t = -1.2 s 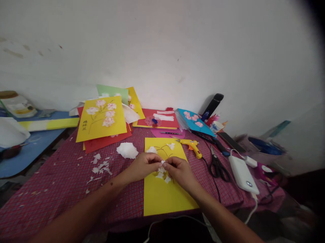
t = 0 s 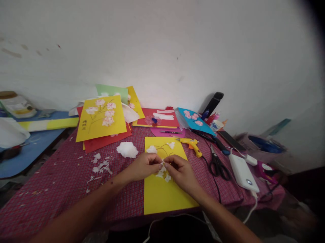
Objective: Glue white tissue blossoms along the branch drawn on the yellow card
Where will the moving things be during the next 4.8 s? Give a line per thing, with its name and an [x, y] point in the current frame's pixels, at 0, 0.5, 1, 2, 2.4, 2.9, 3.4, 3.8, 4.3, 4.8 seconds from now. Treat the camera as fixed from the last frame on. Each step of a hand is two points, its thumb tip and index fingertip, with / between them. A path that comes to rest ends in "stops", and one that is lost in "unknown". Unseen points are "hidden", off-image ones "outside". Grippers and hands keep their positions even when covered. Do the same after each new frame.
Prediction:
small white tissue piece: [163, 163] [162, 162] [164, 164] [170, 165] [174, 169] hidden hidden hidden hidden hidden
left hand: [162, 166]/[161, 168] [162, 164]/[161, 165] [165, 166]/[162, 165] [169, 167]/[168, 169] [172, 171]/[174, 170] [168, 151]/[167, 151] [170, 146]/[166, 148] stops
right hand: [165, 164]/[164, 165] [163, 164]/[164, 168] [164, 166]/[166, 170] [170, 167]/[172, 170] [176, 171]/[176, 173] [181, 169]/[180, 171] stops

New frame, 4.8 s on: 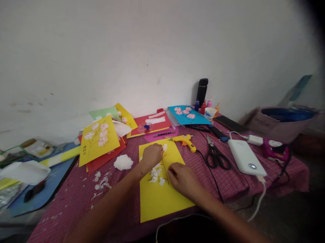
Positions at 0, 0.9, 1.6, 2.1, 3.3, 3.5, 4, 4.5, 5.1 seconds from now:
small white tissue piece: hidden [165, 148] [164, 148] [163, 147] [163, 148] [164, 147] [154, 149] stops
left hand: [162, 150]/[160, 152] [158, 154]/[163, 151] [156, 154]/[162, 148] [157, 154]/[163, 149] [161, 156]/[167, 152] [160, 156]/[166, 151] [145, 157]/[150, 154] [141, 154]/[144, 150] [141, 149]/[144, 146]

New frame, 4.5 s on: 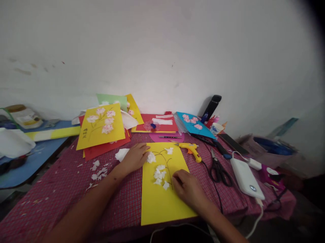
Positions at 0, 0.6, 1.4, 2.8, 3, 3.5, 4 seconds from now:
left hand: [148, 152]/[151, 148] [147, 146]/[150, 144] [150, 144]/[151, 145] [146, 140]/[145, 137] [146, 140]/[145, 138] [145, 142]/[145, 140] [146, 146]/[148, 145]
right hand: [175, 178]/[175, 182] [174, 183]/[174, 186] [174, 182]/[173, 185] [188, 178]/[185, 172] [189, 176]/[186, 173] [190, 172]/[186, 172] [190, 172]/[185, 171]

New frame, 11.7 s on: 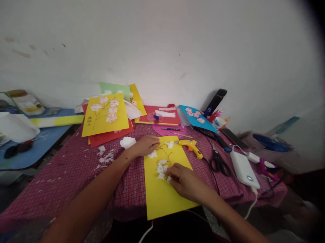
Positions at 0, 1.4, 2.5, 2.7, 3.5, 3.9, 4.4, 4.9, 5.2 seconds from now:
small white tissue piece: [169, 179] [169, 150] hidden hidden hidden hidden hidden [166, 144] [166, 144]
right hand: [175, 179]/[168, 178] [169, 151]/[169, 151] [169, 141]/[168, 142] [167, 142]/[165, 143] [168, 142]/[167, 142] [168, 143]/[166, 142] [168, 143]/[166, 141] [176, 149]/[173, 151] [171, 158]/[168, 159]

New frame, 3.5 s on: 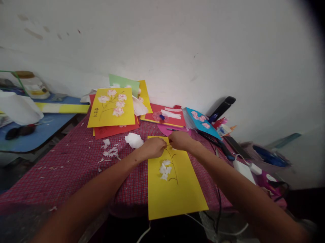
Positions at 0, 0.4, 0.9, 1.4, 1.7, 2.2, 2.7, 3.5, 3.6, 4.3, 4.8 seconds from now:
small white tissue piece: [167, 163] [167, 163] [167, 163] [167, 163] [167, 163] [166, 162] [170, 157] [171, 153] stops
left hand: [162, 148]/[166, 149] [162, 148]/[166, 150] [162, 148]/[166, 150] [162, 146]/[166, 147] [163, 147]/[166, 149] [162, 144]/[166, 145] [164, 151]/[168, 150] [168, 152]/[168, 154] stops
right hand: [173, 143]/[171, 143] [173, 144]/[171, 143] [173, 144]/[170, 142] [181, 151]/[178, 153] [176, 160]/[172, 161] [172, 162]/[168, 163] [174, 157]/[172, 160] [173, 160]/[170, 150] [172, 160]/[170, 148] [174, 154]/[173, 154] [174, 153]/[173, 156]

